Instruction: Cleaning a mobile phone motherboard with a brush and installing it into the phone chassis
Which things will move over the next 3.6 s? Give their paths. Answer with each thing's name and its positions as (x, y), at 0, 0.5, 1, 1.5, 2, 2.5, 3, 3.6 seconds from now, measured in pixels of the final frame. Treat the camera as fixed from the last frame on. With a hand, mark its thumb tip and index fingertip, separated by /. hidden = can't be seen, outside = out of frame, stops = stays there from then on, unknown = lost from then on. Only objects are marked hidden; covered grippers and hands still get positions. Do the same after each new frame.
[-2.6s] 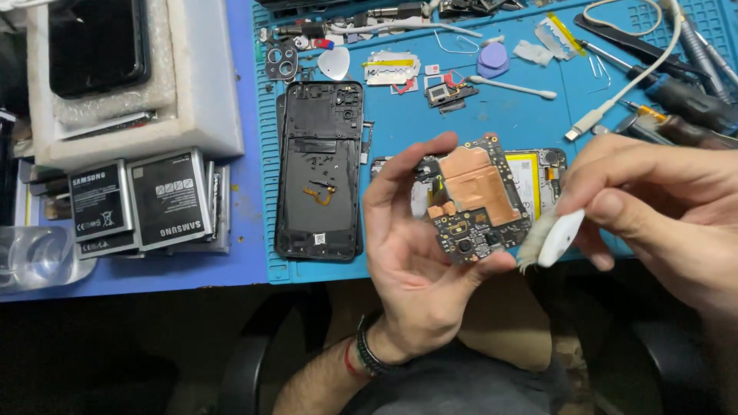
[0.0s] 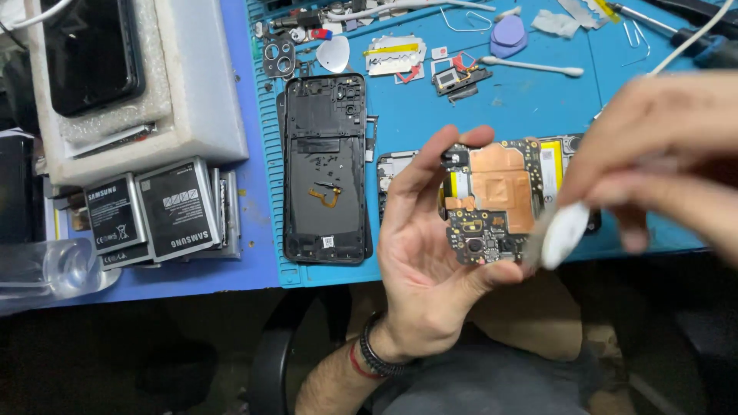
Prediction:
phone motherboard with copper shield: (494, 205) (498, 218) (504, 228) (509, 234) (481, 218) (485, 220) (483, 201) (481, 203)
small white cleaning brush: hidden hidden (572, 172) (618, 129) (563, 224) (550, 231) (575, 177) (515, 197)
left hand: (518, 278)/(448, 138) (515, 288)/(453, 144) (508, 305)/(470, 147) (486, 303)/(477, 145) (430, 252)/(479, 142) (418, 201)/(508, 167) (427, 207)/(500, 137) (421, 201)/(498, 164)

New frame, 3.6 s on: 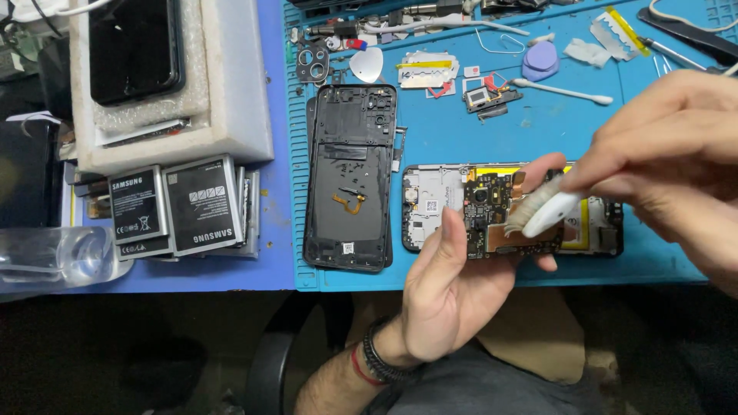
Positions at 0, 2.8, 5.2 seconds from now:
phone motherboard with copper shield: (513, 214) (369, 209) (358, 167)
left hand: (452, 209)/(531, 176) (361, 235)/(347, 120) (374, 246)/(351, 155)
right hand: (592, 165)/(572, 175) (524, 276)/(523, 153) (693, 262)/(673, 257)

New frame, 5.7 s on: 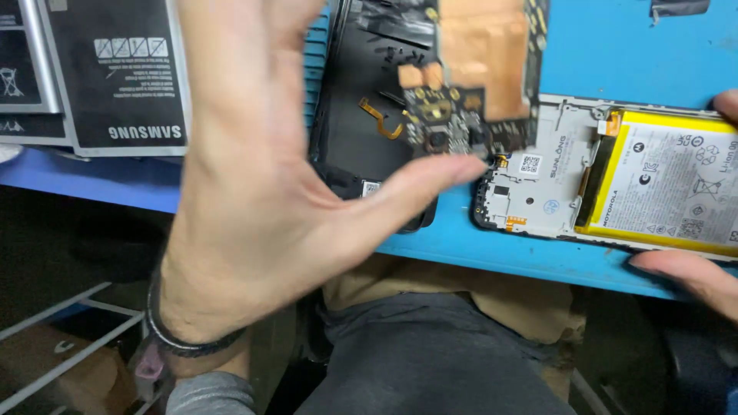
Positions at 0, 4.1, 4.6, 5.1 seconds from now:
phone motherboard with copper shield: (477, 63) (550, 171) (549, 178) (547, 177)
left hand: (505, 252)/(461, 24) (532, 243)/(576, 26) (535, 225)/(563, 41) (542, 214)/(558, 62)

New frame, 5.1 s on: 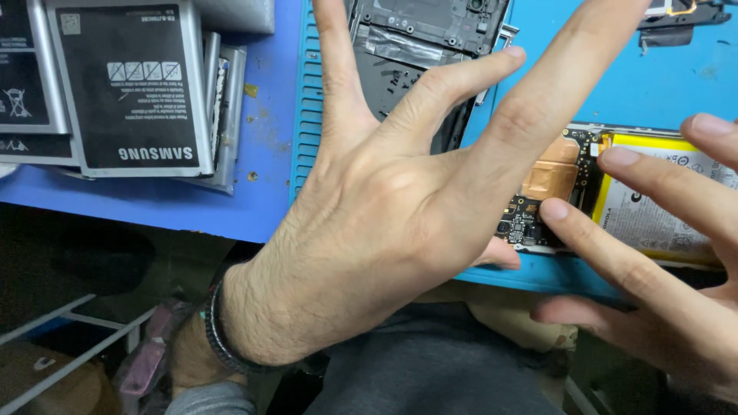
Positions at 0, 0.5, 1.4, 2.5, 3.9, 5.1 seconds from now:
left hand: (538, 222)/(555, 81) (538, 215)/(541, 109) (529, 184)/(514, 129) (433, 247)/(421, 258) (467, 223)/(467, 222) (492, 212)/(482, 187)
right hand: (553, 308)/(562, 205) (556, 312)/(562, 211) (559, 315)/(560, 218) (562, 311)/(558, 206) (560, 317)/(559, 195) (577, 304)/(578, 211)

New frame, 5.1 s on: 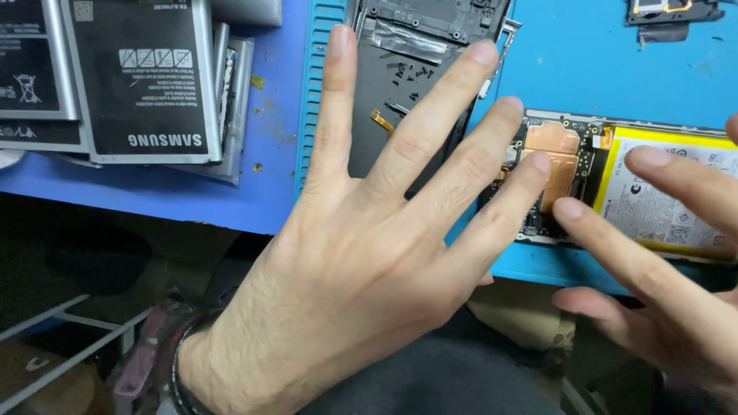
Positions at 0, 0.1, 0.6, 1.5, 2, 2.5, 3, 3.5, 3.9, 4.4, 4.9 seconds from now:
left hand: (498, 195)/(487, 171) (505, 198)/(494, 176) (545, 212)/(535, 190) (529, 195)/(534, 156) (531, 205)/(531, 175) (534, 197)/(545, 158) (528, 197)/(538, 172) (531, 195)/(542, 171) (531, 197)/(547, 166) (519, 202)/(541, 169) (531, 201)/(549, 166)

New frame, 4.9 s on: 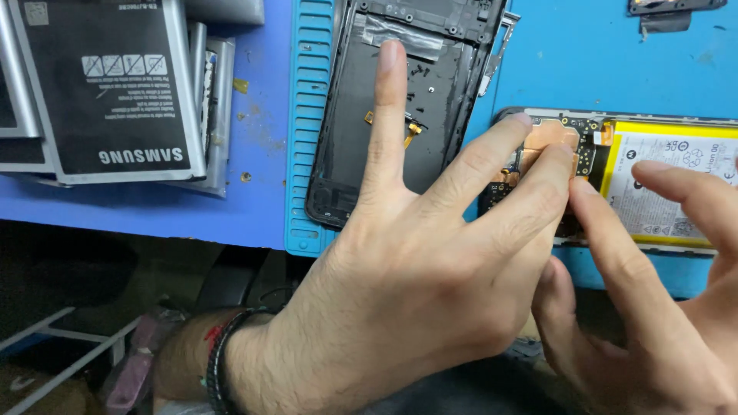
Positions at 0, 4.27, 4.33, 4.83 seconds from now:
left hand: (534, 208)/(548, 167) (558, 218)/(571, 170) (558, 217)/(571, 171) (566, 202)/(571, 167)
right hand: (573, 252)/(587, 182) (628, 234)/(629, 151) (632, 233)/(630, 151) (632, 243)/(615, 149)

